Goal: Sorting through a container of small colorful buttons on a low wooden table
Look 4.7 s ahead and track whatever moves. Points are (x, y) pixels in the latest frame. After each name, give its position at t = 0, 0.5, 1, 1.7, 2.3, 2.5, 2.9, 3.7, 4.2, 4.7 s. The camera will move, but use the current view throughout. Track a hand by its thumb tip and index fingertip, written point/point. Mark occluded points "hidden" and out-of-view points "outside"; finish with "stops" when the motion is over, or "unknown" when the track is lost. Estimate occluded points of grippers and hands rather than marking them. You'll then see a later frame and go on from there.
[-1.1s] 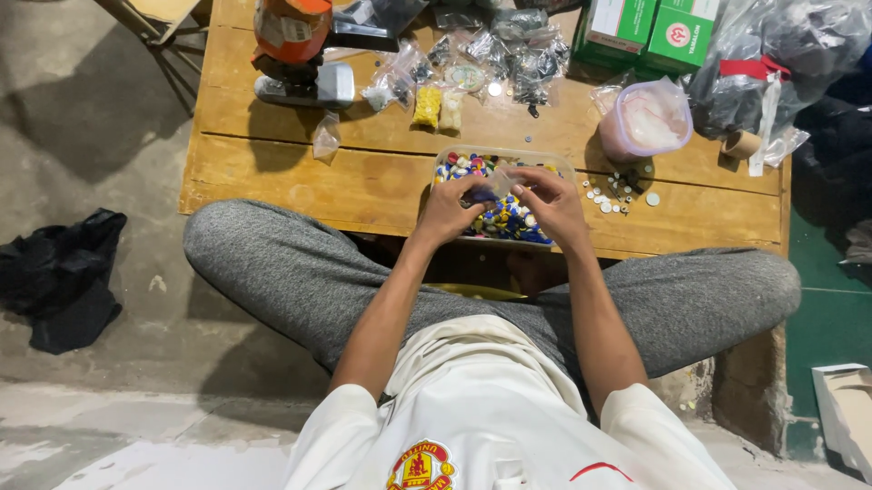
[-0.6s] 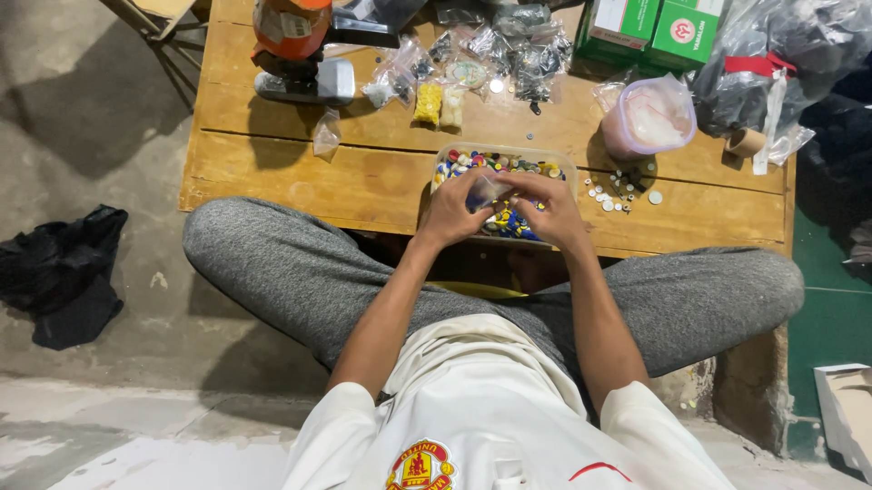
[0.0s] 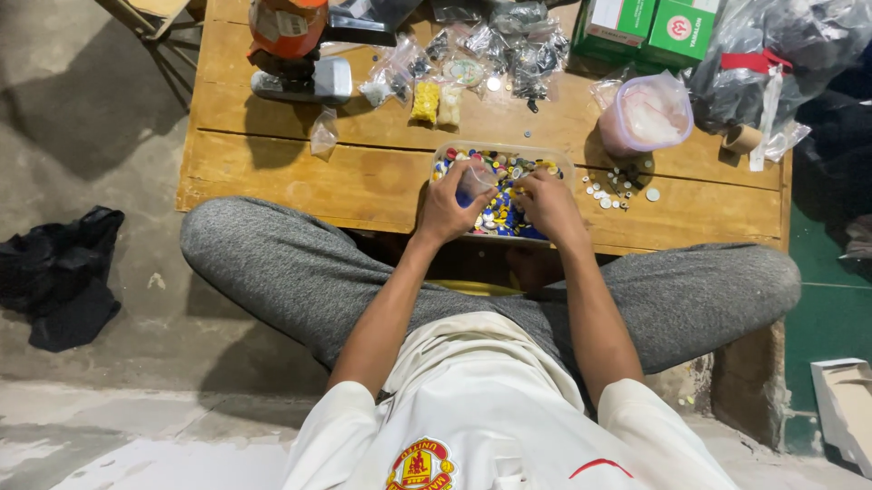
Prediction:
small clear plastic bag: (476, 182) (476, 186) (486, 195) (481, 192) (482, 193) stops
small blue button: hidden hidden hidden hidden (529, 176) (526, 177) (510, 184) hidden hidden hidden
left hand: (496, 194)/(482, 165) (496, 195)/(485, 175) (503, 210)/(492, 179) (502, 205)/(490, 175) (503, 206)/(490, 177) (502, 207)/(490, 177) (504, 212)/(493, 178) (503, 214)/(496, 181) (504, 214)/(495, 179) (491, 217)/(498, 188)
right hand: (518, 199)/(514, 187) (525, 184)/(518, 175) (508, 185)/(513, 173) (508, 200)/(501, 192) (523, 175)/(521, 169) (525, 176)/(523, 169) (512, 187)/(514, 173) (501, 188)/(502, 174) (507, 184)/(499, 170) (500, 189)/(498, 177)

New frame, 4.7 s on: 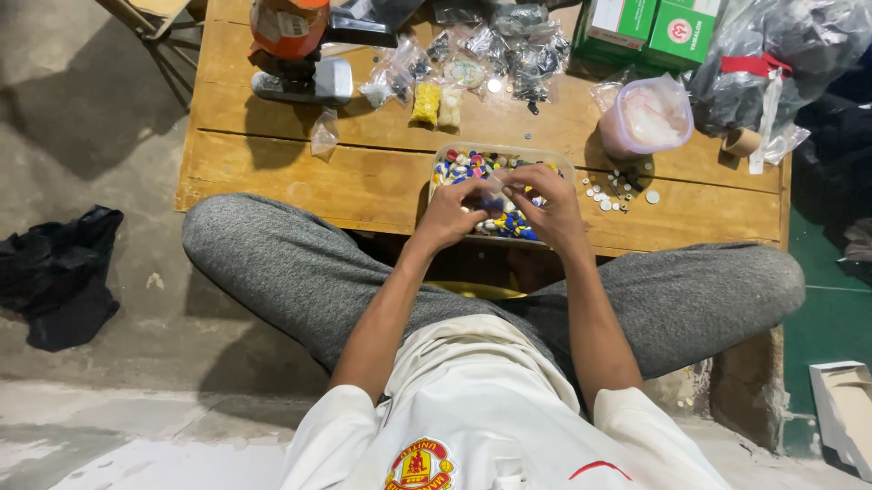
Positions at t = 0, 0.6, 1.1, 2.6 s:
left hand: (493, 217)/(500, 188) (501, 215)/(495, 199) (502, 225)/(495, 196) (502, 202)/(492, 185)

